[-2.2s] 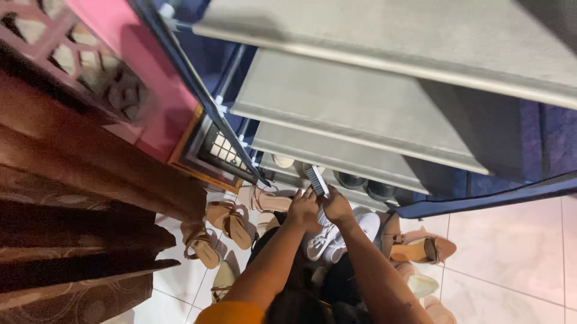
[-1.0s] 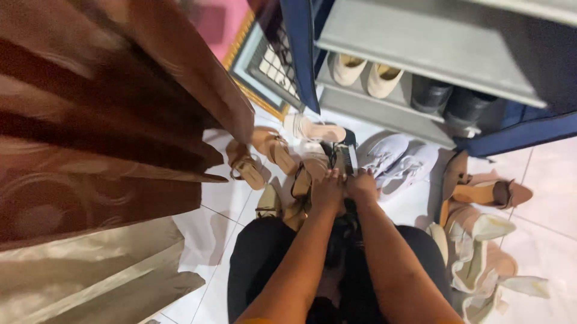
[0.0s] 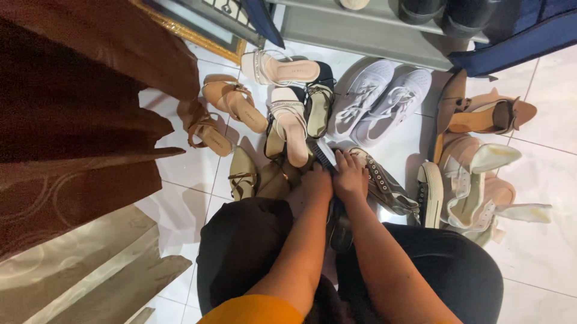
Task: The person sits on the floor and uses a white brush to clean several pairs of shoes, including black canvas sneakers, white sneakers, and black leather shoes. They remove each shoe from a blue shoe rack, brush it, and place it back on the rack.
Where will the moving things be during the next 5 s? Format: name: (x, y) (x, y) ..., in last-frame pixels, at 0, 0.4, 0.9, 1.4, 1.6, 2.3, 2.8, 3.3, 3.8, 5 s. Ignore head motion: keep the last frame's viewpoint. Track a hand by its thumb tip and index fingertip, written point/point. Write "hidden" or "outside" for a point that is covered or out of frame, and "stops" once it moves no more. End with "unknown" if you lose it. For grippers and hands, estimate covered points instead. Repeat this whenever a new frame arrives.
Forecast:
white shoe brush: (324, 155) (332, 151) (337, 150) (371, 127) (402, 111) (380, 96) (386, 113) (390, 113) (409, 166) (366, 144)
black canvas sneaker with white tongue sticking out: (383, 184) (383, 184) (383, 178) (349, 163) (356, 159) (358, 141) (354, 112) (358, 99) (379, 131) (257, 63)
left hand: (324, 176)/(323, 173) (323, 176)/(315, 155) (338, 181)/(336, 161) (346, 156)/(344, 158) (354, 154)/(353, 154) (316, 113)/(364, 113) (329, 101)/(351, 81) (341, 105)/(342, 84) (329, 102)/(349, 80) (225, 30)/(268, 12)
right hand: (336, 172)/(339, 149) (344, 164)/(343, 146) (341, 167)/(360, 134) (353, 143)/(393, 128) (366, 130)/(407, 119) (395, 146)/(406, 99) (385, 169)/(418, 118) (403, 170)/(417, 126) (424, 229)/(430, 177) (406, 229)/(404, 155)

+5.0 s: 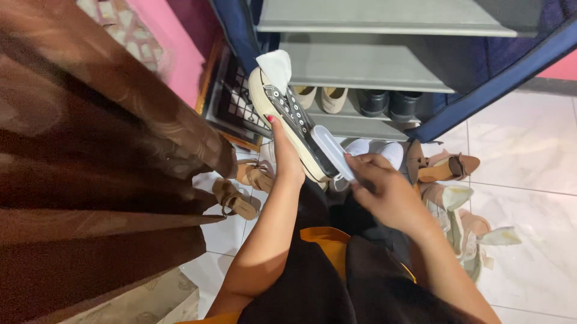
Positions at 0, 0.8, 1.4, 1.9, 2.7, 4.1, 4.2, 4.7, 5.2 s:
white shoe brush: (332, 153) (330, 156) (382, 147) (402, 123) (400, 107) (348, 102) (347, 101) (355, 112) (350, 155)
black canvas sneaker with white tongue sticking out: (290, 124) (286, 122) (335, 128) (357, 137) (366, 136) (334, 140) (333, 145) (337, 151) (326, 166)
left hand: (271, 120)/(287, 114) (267, 120)/(285, 112) (316, 118)/(332, 113) (331, 114)/(354, 114) (342, 114)/(367, 116) (320, 116)/(341, 129) (321, 119)/(334, 133) (315, 132)/(338, 134) (303, 145)/(327, 144)
right hand: (356, 189)/(348, 156) (357, 188)/(347, 155) (407, 177)/(396, 146) (425, 152)/(417, 124) (416, 138)/(412, 108) (367, 122)/(358, 101) (367, 120)/(357, 100) (371, 133)/(365, 111) (367, 179)/(359, 154)

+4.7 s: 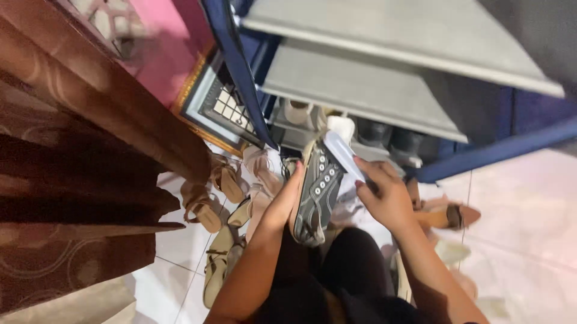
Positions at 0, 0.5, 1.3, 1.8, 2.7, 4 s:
white shoe brush: (344, 157) (326, 218) (318, 241) (370, 185) (317, 231) (286, 237)
black canvas sneaker with white tongue sticking out: (319, 187) (301, 209) (282, 237) (303, 222) (299, 225) (259, 176)
left hand: (298, 163)/(324, 168) (278, 184)/(308, 183) (256, 208)/(296, 219) (290, 221)/(300, 193) (270, 206)/(304, 200) (247, 196)/(267, 173)
right hand: (360, 185)/(357, 158) (342, 249)/(338, 219) (334, 275)/(334, 246) (372, 231)/(383, 191) (332, 259)/(331, 237) (303, 271)/(303, 234)

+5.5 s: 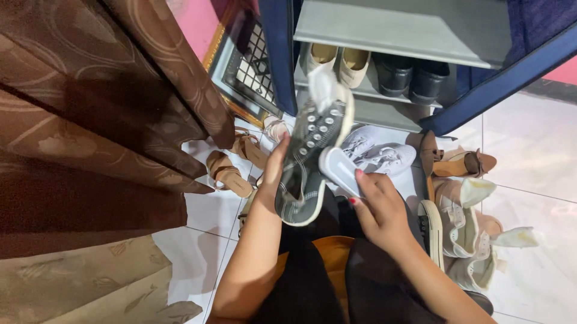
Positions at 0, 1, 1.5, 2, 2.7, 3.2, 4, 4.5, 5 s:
white shoe brush: (342, 172) (379, 154) (407, 171) (397, 165) (386, 158) (377, 180) (380, 153) (359, 162) (360, 158)
black canvas sneaker with white tongue sticking out: (309, 155) (339, 159) (367, 167) (366, 174) (354, 169) (335, 149) (342, 165) (309, 154) (317, 157)
left hand: (288, 132)/(314, 134) (322, 135)/(343, 140) (352, 139)/(371, 145) (349, 146)/(369, 149) (337, 145)/(358, 147) (324, 143)/(341, 139) (330, 169)/(339, 159) (304, 159)/(308, 155) (314, 158)/(319, 157)
right hand: (354, 199)/(358, 172) (399, 191)/(403, 154) (434, 212)/(436, 173) (422, 207)/(426, 167) (403, 195)/(410, 158) (402, 216)/(397, 180) (408, 189)/(403, 151) (367, 182)/(367, 163) (352, 167)/(367, 160)

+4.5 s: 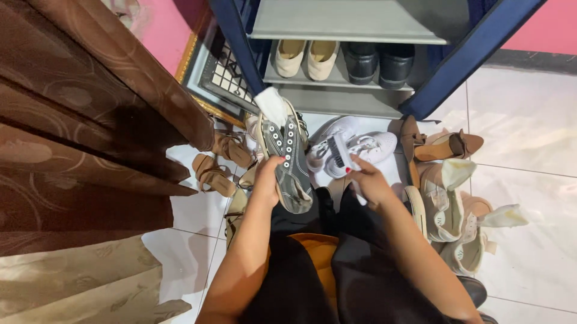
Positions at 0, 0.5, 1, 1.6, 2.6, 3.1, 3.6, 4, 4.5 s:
black canvas sneaker with white tongue sticking out: (286, 153) (299, 155) (320, 158) (395, 87) (380, 28) hidden hidden hidden hidden
left hand: (281, 158)/(286, 155) (296, 156)/(302, 154) (318, 157)/(321, 155) (390, 105)/(369, 81) (382, 39)/(374, 22) (373, 49)/(363, 54) (370, 72)/(369, 68) (398, 141)/(407, 117) (420, 194)/(437, 176)
right hand: (348, 174)/(348, 156) (341, 160)/(356, 151) (342, 152)/(330, 156) (379, 149)/(399, 122) (374, 36)/(385, 20) unknown

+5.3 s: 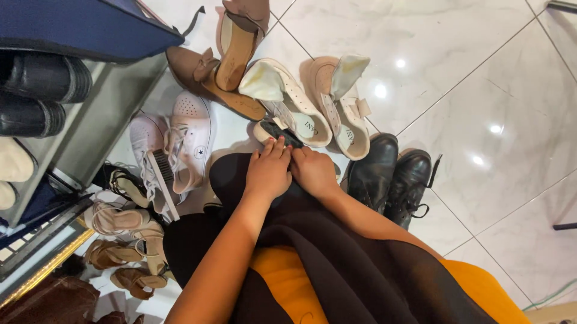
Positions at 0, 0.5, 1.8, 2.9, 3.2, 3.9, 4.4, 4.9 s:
white shoe brush: (163, 180) (163, 180) hidden (178, 173) (117, 233) outside outside outside
black canvas sneaker with cream toe cap: (284, 141) (288, 149) (165, 235) (127, 285) (119, 288) outside outside (113, 311)
left hand: (286, 172)/(288, 146) (286, 166)/(279, 134) (158, 247)/(182, 221) (121, 303)/(140, 273) (108, 305)/(128, 277) outside/(127, 317) outside outside/(124, 295)
right hand: (292, 160)/(297, 160) (294, 164)/(296, 146) (178, 239)/(164, 225) (196, 192)/(194, 182) (168, 236)/(160, 227) outside outside (134, 323)/(78, 322)

